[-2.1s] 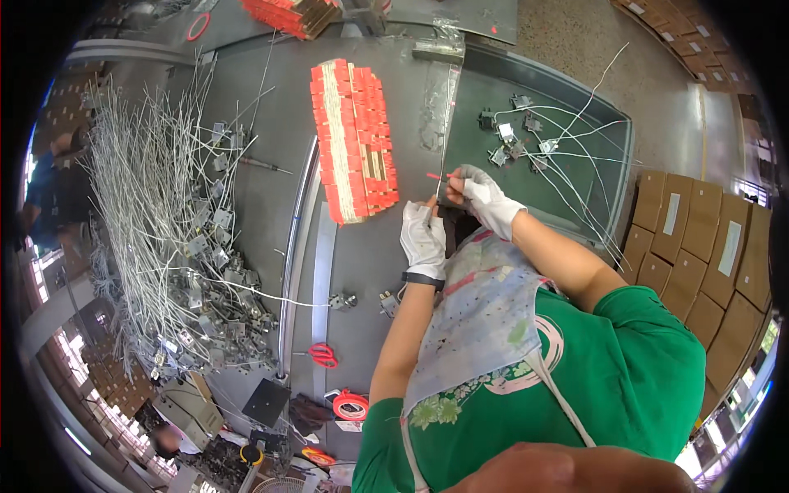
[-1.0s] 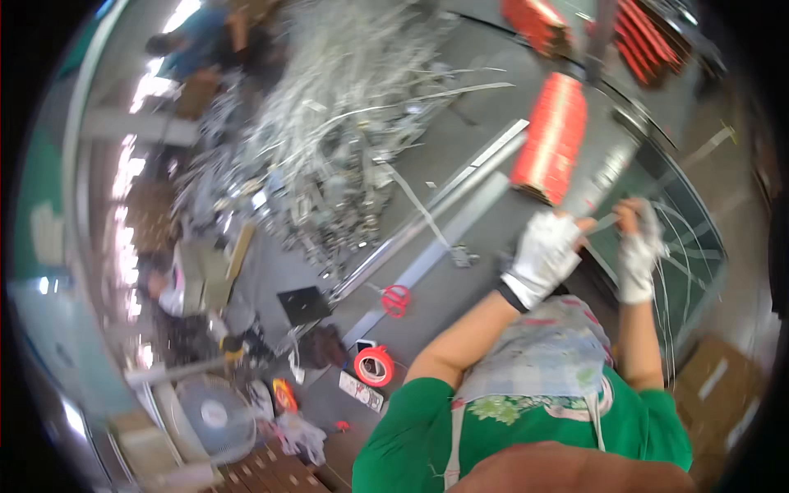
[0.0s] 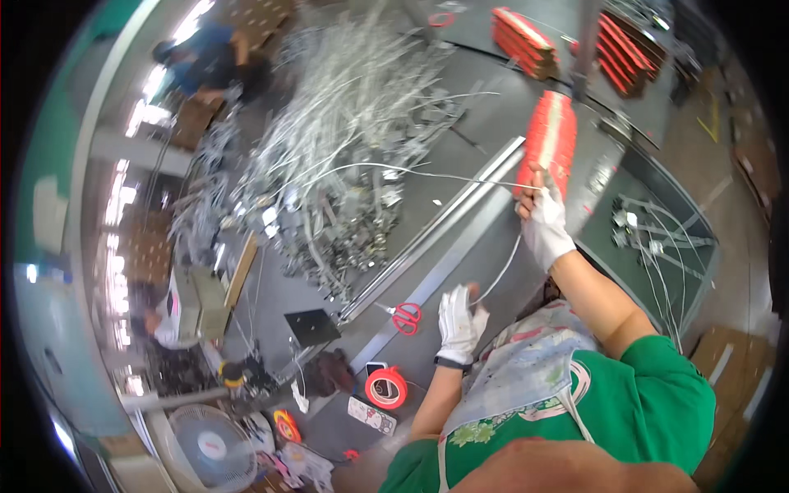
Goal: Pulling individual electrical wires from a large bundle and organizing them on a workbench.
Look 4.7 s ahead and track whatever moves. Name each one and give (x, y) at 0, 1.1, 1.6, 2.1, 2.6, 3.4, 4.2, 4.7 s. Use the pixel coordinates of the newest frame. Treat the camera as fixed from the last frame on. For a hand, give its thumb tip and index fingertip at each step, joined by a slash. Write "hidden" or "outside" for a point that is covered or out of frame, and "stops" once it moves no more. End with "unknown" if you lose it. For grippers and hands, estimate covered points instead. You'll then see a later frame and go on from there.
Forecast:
white wire with metal block: (521, 228) (582, 205) (564, 222) (578, 213) (579, 217) (579, 216) (680, 209) hidden
white wire with metal block: (382, 165) (382, 165) (382, 165) (382, 165) (382, 165) (382, 165) (382, 165) (420, 134)
left hand: (477, 299)/(478, 289) (571, 227)/(570, 215) (569, 234)/(567, 229) (570, 234)/(572, 225) (572, 230)/(576, 217) (561, 240)/(563, 228) (425, 202)/(411, 173) (377, 142)/(373, 118)
right hand: (537, 169)/(528, 165) (599, 162)/(593, 162) (554, 194)/(549, 199) (582, 197)/(580, 198) (582, 213)/(586, 212) (579, 216)/(601, 199) (695, 208)/(702, 218) (613, 194)/(626, 186)

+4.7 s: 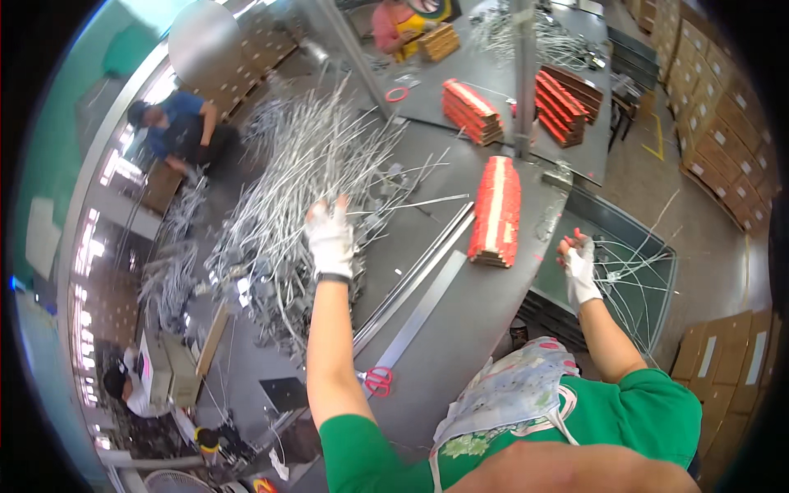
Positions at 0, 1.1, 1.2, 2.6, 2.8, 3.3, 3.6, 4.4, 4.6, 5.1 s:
white wire with metal block: (382, 210) (525, 276) (526, 275) (527, 268) (548, 263) (630, 266) hidden hidden hidden hidden
white wire with metal block: hidden hidden hidden hidden hidden hidden (340, 274) (477, 309) (509, 280) (530, 269)
left hand: (343, 219)/(340, 196) (511, 303)/(514, 287) (512, 301)/(516, 286) (518, 278)/(520, 270) (539, 271)/(542, 262) (381, 283)/(364, 277) (356, 312)/(347, 306) (437, 385)/(431, 373) (502, 319)/(495, 301) (526, 282)/(525, 272)
right hand: (563, 241)/(575, 230) (536, 241)/(527, 241) (536, 240)/(527, 240) (538, 266)/(547, 253) (560, 257)/(578, 249) (639, 250)/(635, 255) (517, 282)/(517, 278) (479, 272)/(465, 265) (517, 247)/(509, 243) (538, 233)/(532, 236)

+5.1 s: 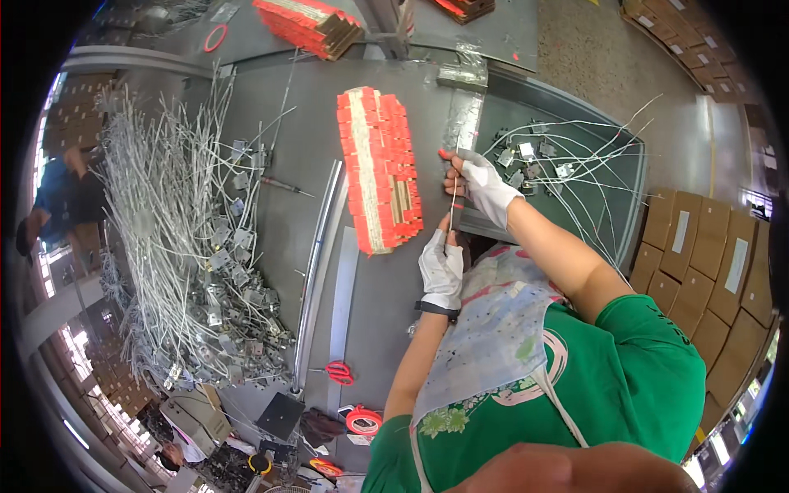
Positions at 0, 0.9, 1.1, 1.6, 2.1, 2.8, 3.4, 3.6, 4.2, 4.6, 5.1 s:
white wire with metal block: (452, 210) (458, 222) (448, 221) (412, 279) (406, 312) hidden hidden hidden hidden hidden hidden
white wire with metal block: hidden hidden hidden hidden hidden hidden (221, 358) (258, 365) (349, 373) (426, 290) (434, 242)
left hand: (451, 232)/(448, 215) (460, 240)/(452, 221) (451, 251)/(443, 229) (415, 306)/(408, 282) (404, 320)/(399, 309) (258, 337)/(237, 342) (278, 367)/(270, 368) (331, 387)/(317, 383) (376, 413)/(375, 406) (398, 355)/(390, 347) (432, 286)/(427, 263)
right hand: (454, 156)/(447, 156) (460, 206)/(457, 214) (460, 207)/(459, 205) (410, 279)/(423, 260) (402, 308)/(426, 290) (597, 142)/(592, 148) (384, 291)/(382, 271) (351, 335)/(348, 317) (301, 369)/(285, 357) (455, 229)/(433, 209) (458, 177)/(443, 170)

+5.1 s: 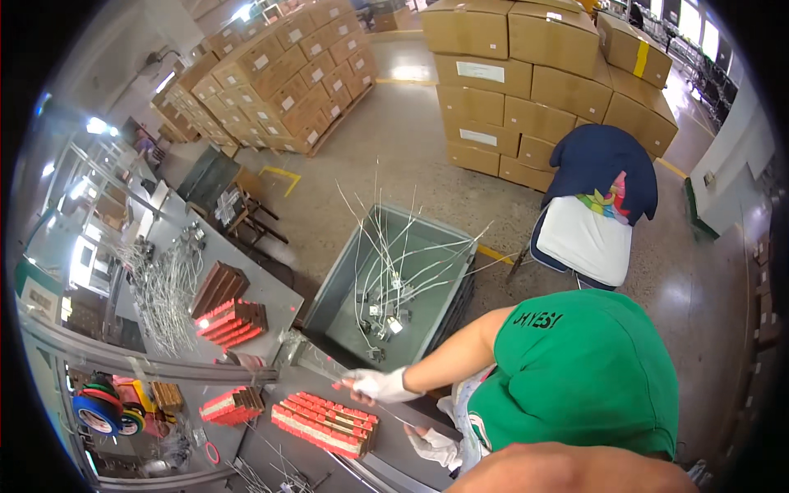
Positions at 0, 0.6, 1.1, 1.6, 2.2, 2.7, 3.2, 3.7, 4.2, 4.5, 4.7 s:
white wire with metal block: (385, 409) (399, 393) (389, 386) (390, 383) (372, 411) hidden hidden hidden hidden hidden hidden
white wire with metal block: hidden hidden hidden hidden hidden hidden outside outside (402, 464) (377, 411) (387, 394)
left hand: (420, 421)/(410, 417) (423, 406)/(414, 404) (400, 390)/(389, 389) (399, 388)/(390, 387) (385, 415)/(377, 413) outside outside (512, 462)/(490, 475) (518, 451)/(498, 456) (427, 434)/(415, 434) (408, 411)/(400, 409)
right hand: (341, 379)/(336, 386) (363, 373)/(361, 379) (365, 359)/(369, 358) (380, 374)/(385, 376) (363, 398)/(362, 399) (370, 239)/(372, 243) (395, 377)/(393, 372) outside/(419, 491) (372, 477)/(373, 480) (337, 390)/(334, 395) (344, 375)/(344, 380)

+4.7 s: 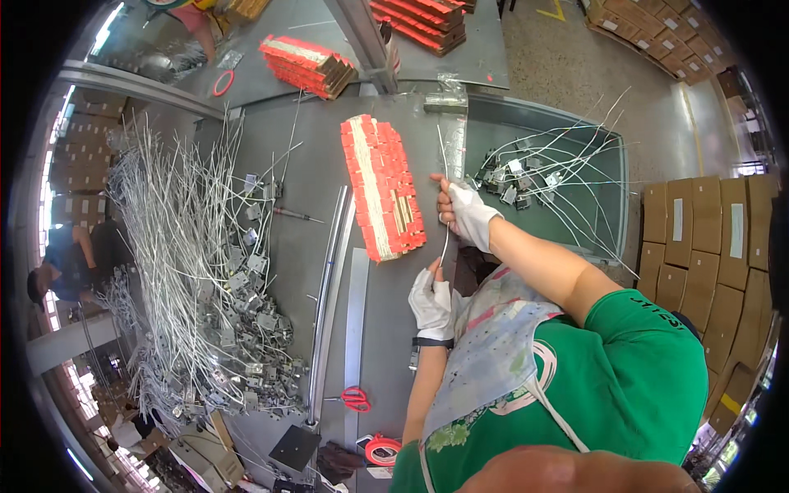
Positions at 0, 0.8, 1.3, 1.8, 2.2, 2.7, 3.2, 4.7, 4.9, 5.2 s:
white wire with metal block: (446, 237) (451, 231) (452, 228) (454, 229) (445, 243) (446, 262) (553, 151) hidden hidden hidden
white wire with metal block: hidden hidden hidden hidden hidden hidden hidden (255, 355) (335, 341) (394, 309)
left hand: (439, 271)/(436, 260) (449, 243)/(448, 236) (450, 243)/(448, 237) (451, 245)/(449, 236) (443, 266)/(440, 255) (442, 288)/(447, 276) (361, 302)/(345, 296) (285, 364)/(278, 360) (402, 369)/(373, 359) (416, 380)/(407, 367)
right hand: (442, 176)/(432, 177) (420, 187)/(419, 193) (449, 190)/(447, 192) (458, 212)/(465, 204) (454, 230)/(465, 208) (451, 255)/(469, 219) (578, 129)/(576, 127) (446, 265)/(441, 241) (386, 344)/(380, 318) (377, 292)/(371, 287)

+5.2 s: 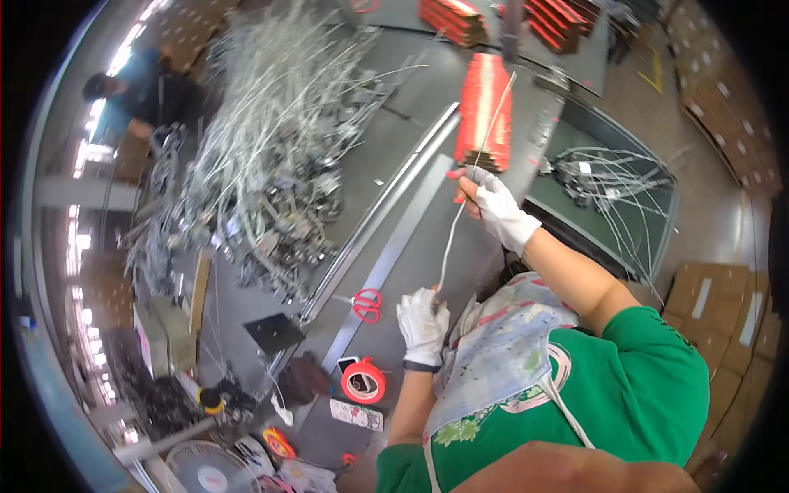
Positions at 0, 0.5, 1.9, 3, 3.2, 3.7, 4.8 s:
white wire with metal block: (461, 210) (530, 180) (527, 179) hidden hidden hidden hidden
white wire with metal block: hidden hidden hidden (313, 139) (337, 172) (485, 193) (529, 182)
left hand: (442, 305)/(441, 285) (515, 209)/(516, 198) (516, 193)/(518, 184) (355, 184)/(335, 169) (405, 222)/(380, 205) (458, 261)/(449, 243) (527, 190)/(529, 178)
right hand: (460, 177)/(453, 176) (540, 135)/(529, 138) (536, 170)/(544, 162) (570, 174)/(570, 174) (508, 197)/(507, 193) (493, 126)/(487, 130) (542, 173)/(539, 176)

